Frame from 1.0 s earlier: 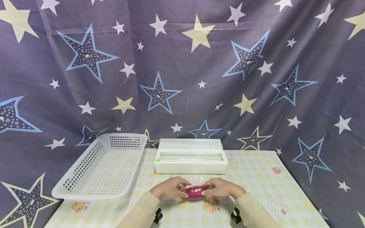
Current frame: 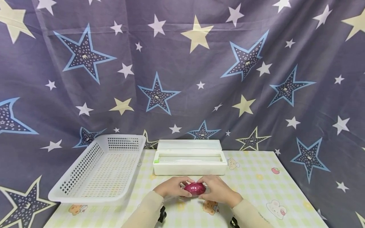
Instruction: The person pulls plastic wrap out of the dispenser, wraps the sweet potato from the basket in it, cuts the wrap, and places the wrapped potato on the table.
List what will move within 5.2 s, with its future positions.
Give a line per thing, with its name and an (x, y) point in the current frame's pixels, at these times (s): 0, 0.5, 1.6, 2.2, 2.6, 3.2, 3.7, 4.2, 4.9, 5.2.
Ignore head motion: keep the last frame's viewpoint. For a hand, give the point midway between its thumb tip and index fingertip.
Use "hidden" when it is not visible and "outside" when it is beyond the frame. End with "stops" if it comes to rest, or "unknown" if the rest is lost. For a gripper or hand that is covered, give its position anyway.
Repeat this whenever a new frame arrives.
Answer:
left hand: (189, 189) (184, 194) (185, 186) (184, 185) (185, 186) (186, 186) (185, 185) (188, 181) stops
right hand: (194, 188) (194, 186) (192, 183) (191, 182) (192, 184) (192, 184) (192, 185) (193, 181) (191, 176) (191, 183)

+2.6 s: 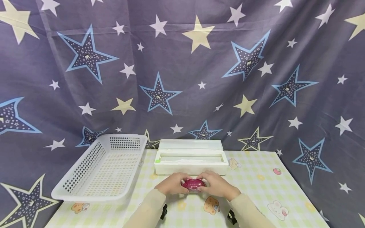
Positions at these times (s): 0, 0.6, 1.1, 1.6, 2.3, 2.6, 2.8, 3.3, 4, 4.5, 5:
purple sweet potato in plastic wrap: (194, 184) (194, 184) (194, 185) (196, 183) (195, 183) (196, 184) (195, 184) (196, 182) (196, 178) (196, 176) (196, 171)
left hand: (186, 186) (187, 186) (186, 184) (189, 180) (188, 180) (188, 182) (188, 183) (188, 185) (189, 178) (188, 175) (189, 172)
right hand: (193, 183) (193, 184) (193, 185) (194, 181) (192, 176) (192, 183) (192, 185) (193, 184) (194, 177) (198, 174) (201, 170)

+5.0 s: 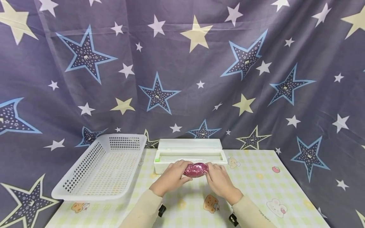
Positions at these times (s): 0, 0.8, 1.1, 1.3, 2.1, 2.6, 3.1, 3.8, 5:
right hand: (200, 168) (197, 168) (199, 164) (199, 165) (197, 174) (192, 175) (190, 175) (199, 168) (189, 175)

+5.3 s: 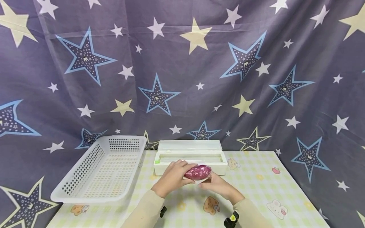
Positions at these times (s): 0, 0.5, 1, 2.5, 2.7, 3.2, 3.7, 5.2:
purple sweet potato in plastic wrap: (198, 173) (199, 173) (198, 171) (197, 168) stops
left hand: (191, 173) (191, 172) (186, 169) (181, 165) (180, 172) (183, 172) (179, 162) (187, 170)
right hand: (193, 177) (198, 168) (198, 168) (197, 165) (196, 164) (197, 163) (199, 162) (195, 164)

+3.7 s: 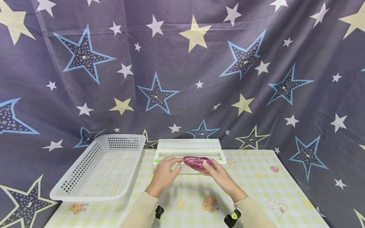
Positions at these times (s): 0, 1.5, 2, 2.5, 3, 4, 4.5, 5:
left hand: (178, 161) (186, 168) (189, 170) (191, 171) (183, 167) (188, 169) (188, 168) (183, 163)

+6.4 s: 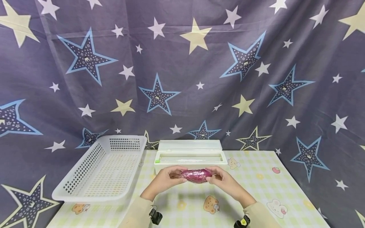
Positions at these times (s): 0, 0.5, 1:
purple sweet potato in plastic wrap: (197, 175) (195, 185) hidden
left hand: (183, 173) (181, 184) unknown
right hand: (201, 172) (199, 181) unknown

